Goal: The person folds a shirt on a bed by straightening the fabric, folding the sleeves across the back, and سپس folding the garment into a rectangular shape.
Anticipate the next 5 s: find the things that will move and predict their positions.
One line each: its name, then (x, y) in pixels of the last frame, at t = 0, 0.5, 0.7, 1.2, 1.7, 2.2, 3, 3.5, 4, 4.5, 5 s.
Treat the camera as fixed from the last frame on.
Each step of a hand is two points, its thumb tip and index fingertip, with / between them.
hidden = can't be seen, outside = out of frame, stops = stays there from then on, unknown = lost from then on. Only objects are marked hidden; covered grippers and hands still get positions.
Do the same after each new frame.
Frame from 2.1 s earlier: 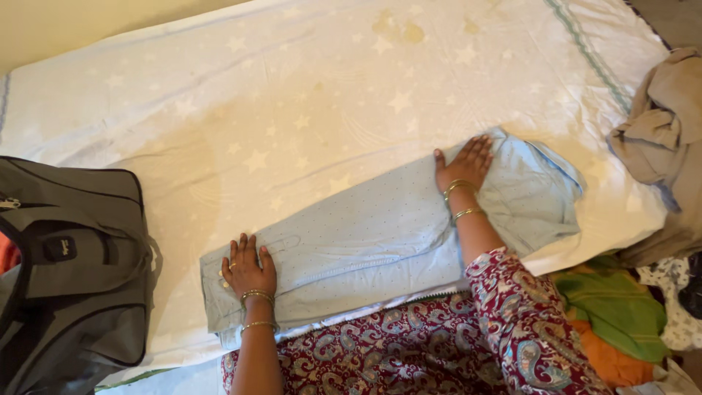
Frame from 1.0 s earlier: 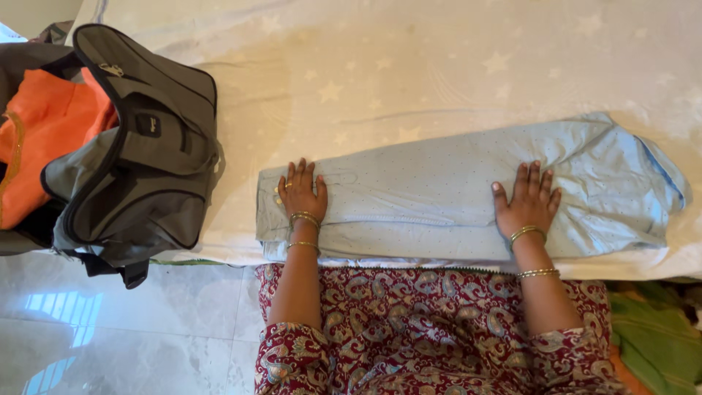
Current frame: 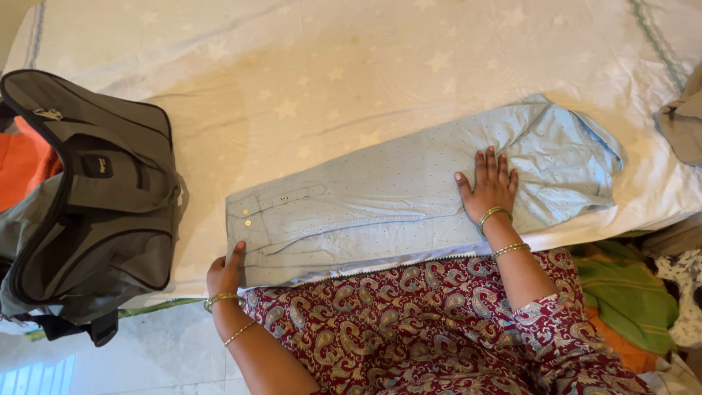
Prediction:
light blue button-up shirt: (426, 197) (430, 192) (455, 184) (472, 182) (467, 187) (465, 188) (468, 186) (467, 183) (474, 185) (473, 181) (477, 179)
left hand: (242, 246)/(235, 261) (259, 221)/(257, 223) (337, 202)/(327, 192) (436, 230)/(438, 226) (370, 216)/(349, 190) (372, 217)/(349, 191) (381, 228)/(356, 194) (397, 260)/(380, 215) (379, 265)/(372, 260) (343, 208)/(332, 197) (376, 176)/(348, 162)
right hand: (458, 175)/(482, 151) (458, 175)/(483, 152) (457, 174)/(481, 150) (458, 176)/(480, 153) (442, 181)/(449, 170) (413, 171)/(427, 169) (443, 193)/(454, 198) (436, 231)/(454, 187) (454, 242)/(455, 195) (444, 172)/(452, 157) (412, 149)/(422, 152)

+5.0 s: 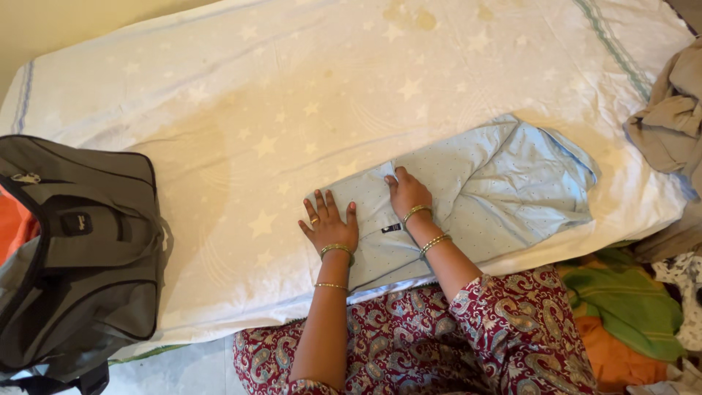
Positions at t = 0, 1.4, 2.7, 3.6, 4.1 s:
light blue button-up shirt: (452, 201) (455, 204) (377, 228) stops
left hand: (352, 204)/(325, 191) (377, 223)/(363, 200) (256, 251)/(261, 248) (273, 249)/(263, 245) (265, 246)/(256, 244)
right hand: (386, 175)/(396, 177) (436, 174)/(461, 160) (361, 208)/(376, 190) (325, 205)/(337, 173) (316, 228)/(331, 194)

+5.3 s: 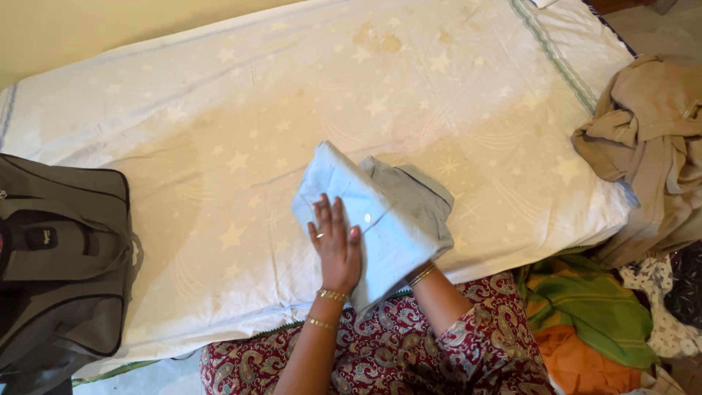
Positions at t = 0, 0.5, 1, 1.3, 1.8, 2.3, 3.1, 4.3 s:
light blue button-up shirt: (376, 222) (389, 218) (390, 213) (389, 217) (347, 166) (353, 218) stops
left hand: (354, 226)/(335, 198) (411, 209)/(385, 186) (425, 208)/(397, 182) (425, 210)/(398, 184) (297, 232)/(295, 215) (296, 254)/(285, 241) (328, 267)/(321, 252) (392, 273)/(381, 279)
right hand: (363, 225)/(362, 209) (452, 186)/(429, 182) (456, 196)/(458, 178) (413, 193)/(436, 176) (352, 189)/(344, 180) (362, 279)/(358, 265) (405, 239)/(408, 242) (383, 229)/(392, 229)

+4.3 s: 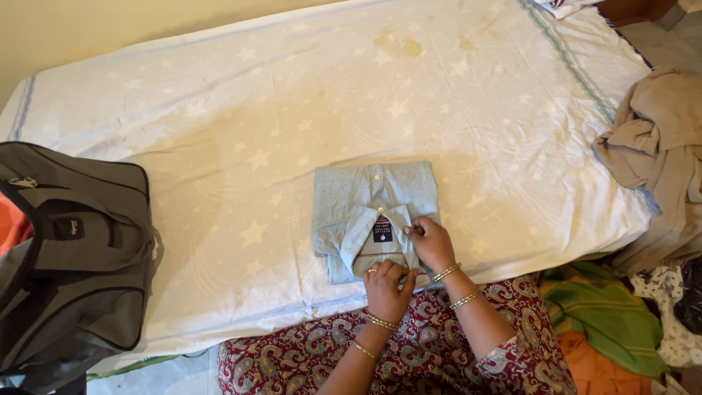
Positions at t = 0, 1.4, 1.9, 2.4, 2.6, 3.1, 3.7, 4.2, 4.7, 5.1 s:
light blue button-up shirt: (375, 219) (377, 212) (375, 215) (375, 215) (375, 215) (375, 215) (375, 215) (376, 215) (370, 217) (357, 229)
left hand: (416, 271)/(406, 277) (320, 242)/(311, 232) (316, 242)/(285, 228) (368, 193)/(360, 172) (368, 194)/(353, 172) (359, 207)/(331, 190) (349, 246)/(314, 228) (320, 256)/(306, 255) (329, 235)/(295, 212) (365, 241)/(340, 210)
right hand: (405, 228)/(413, 229) (430, 224)/(438, 229) (436, 222)/(448, 211) (364, 197)/(367, 172) (366, 198)/(368, 173) (368, 216)/(396, 185) (394, 247)/(418, 216) (439, 231)/(453, 221) (410, 240)/(406, 238) (371, 283)/(371, 286)

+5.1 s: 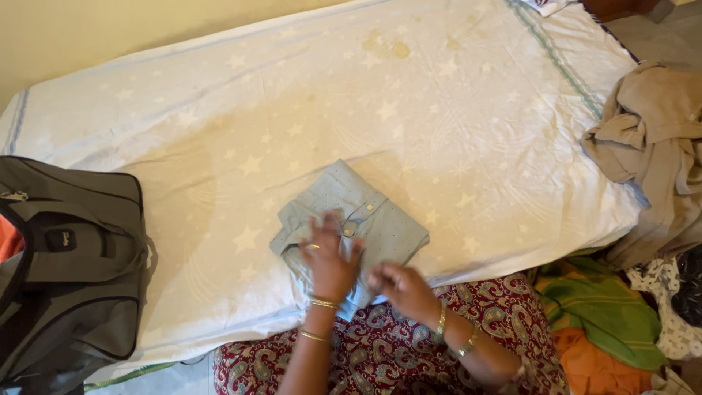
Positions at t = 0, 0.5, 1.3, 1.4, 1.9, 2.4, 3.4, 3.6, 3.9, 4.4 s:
light blue button-up shirt: (351, 233) (349, 235) (349, 235) (349, 235) (349, 235) (348, 235) (353, 217) stops
left hand: (359, 244)/(334, 214) (372, 262)/(355, 233) (293, 262)/(288, 279) (301, 264)/(296, 282) (288, 261)/(288, 273) (308, 256)/(309, 262) (362, 254)/(355, 249) (359, 256)/(358, 249) (337, 265)/(341, 260) (321, 255)/(305, 248)
right hand: (366, 286)/(366, 289) (363, 258)/(366, 225) (423, 211)/(426, 196) (423, 211)/(425, 200) (423, 213)/(424, 202) (426, 211)/(426, 200) (430, 211)/(426, 199) (431, 210)/(428, 197) (430, 210)/(427, 198) (400, 236)/(400, 228)

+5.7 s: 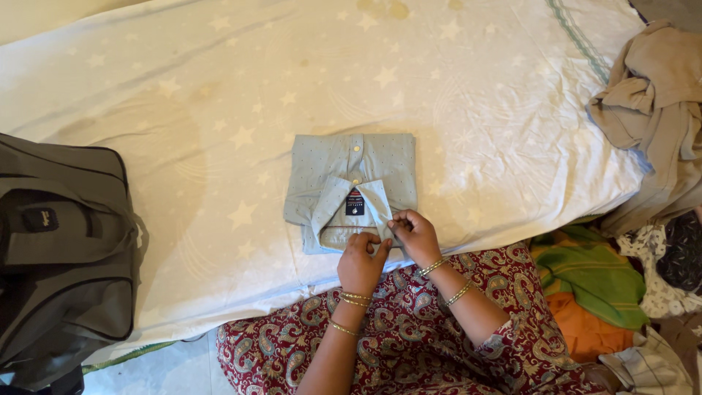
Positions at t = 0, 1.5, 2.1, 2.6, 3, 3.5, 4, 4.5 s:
left hand: (388, 241)/(374, 244) (379, 245)/(376, 247) (385, 249)/(377, 249) (392, 254)/(383, 256) (378, 264)/(371, 266) (329, 239)/(320, 253) (320, 245)/(317, 256) (365, 249)/(362, 247)
right hand: (390, 225)/(392, 223) (377, 232)/(377, 215) (362, 216)/(363, 195) (378, 215)/(372, 200) (392, 213)/(385, 206) (382, 222)/(382, 214) (382, 234)/(384, 217) (379, 231)/(382, 216)

